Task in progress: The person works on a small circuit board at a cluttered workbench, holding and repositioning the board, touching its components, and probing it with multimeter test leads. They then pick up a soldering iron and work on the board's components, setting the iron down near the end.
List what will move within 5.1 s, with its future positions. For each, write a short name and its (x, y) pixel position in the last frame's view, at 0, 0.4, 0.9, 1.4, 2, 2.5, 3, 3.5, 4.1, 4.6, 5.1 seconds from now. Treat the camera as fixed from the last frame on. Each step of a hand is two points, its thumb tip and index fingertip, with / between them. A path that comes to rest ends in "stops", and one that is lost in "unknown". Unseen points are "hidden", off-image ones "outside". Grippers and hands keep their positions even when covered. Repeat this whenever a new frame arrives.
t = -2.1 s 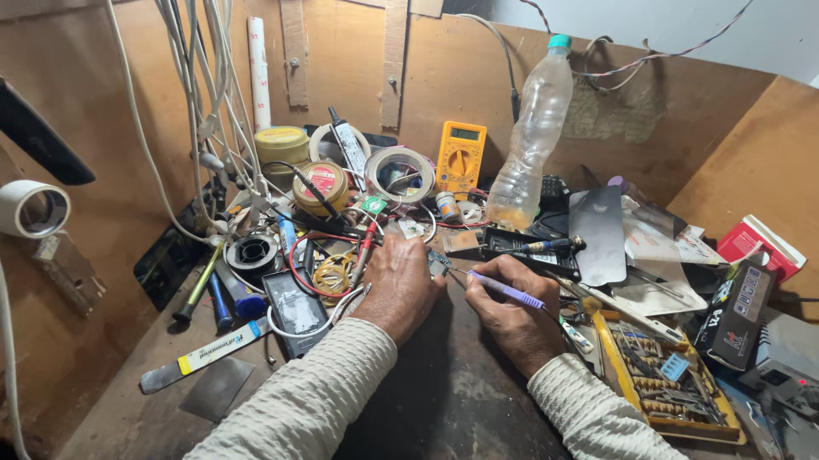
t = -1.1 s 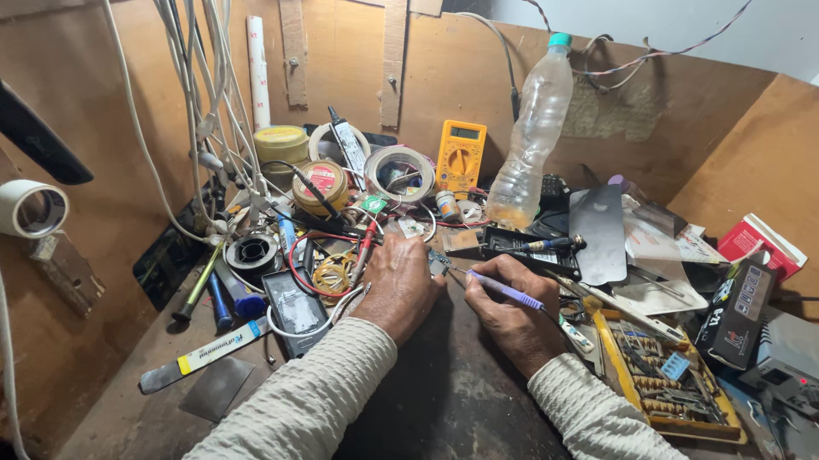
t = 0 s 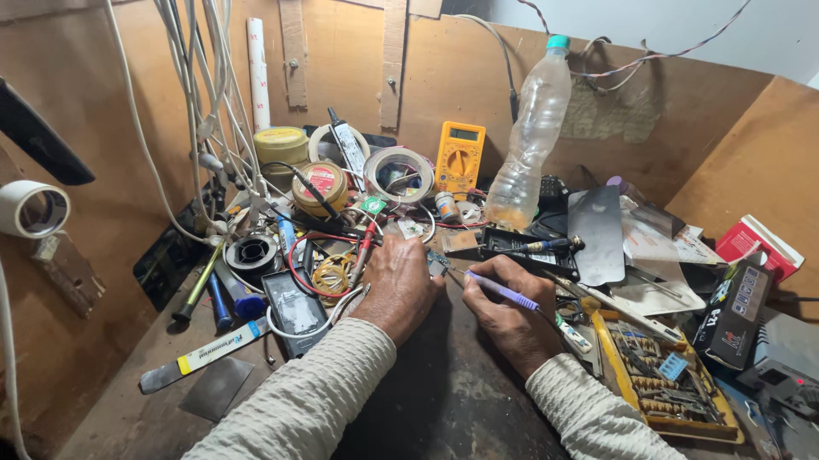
purple-handled soldering iron: (500, 289) (502, 291) (505, 289) (504, 287) outside outside outside outside hidden hidden hidden
small circuit board: (438, 263) (437, 263) (437, 264) (435, 264) (414, 263) (415, 260) (414, 261) (417, 262) (423, 260) (431, 258) (441, 257)
left hand: (439, 282)/(413, 262) (440, 283)/(415, 262) (439, 284)/(414, 262) (438, 281)/(414, 263) (419, 286)/(389, 266) (412, 284)/(401, 249) (409, 281)/(403, 256) (410, 282)/(400, 268) (413, 277)/(406, 266) (422, 265)/(411, 262) (435, 268)/(425, 251)
right hand: (467, 279)/(474, 274) (467, 281)/(475, 276) (468, 280)/(477, 275) (469, 278)/(478, 274) (757, 318)/(762, 311) outside outside/(809, 433) (815, 396)/(796, 428) (753, 378)/(784, 367) (751, 373)/(786, 381) (784, 322)/(795, 304)

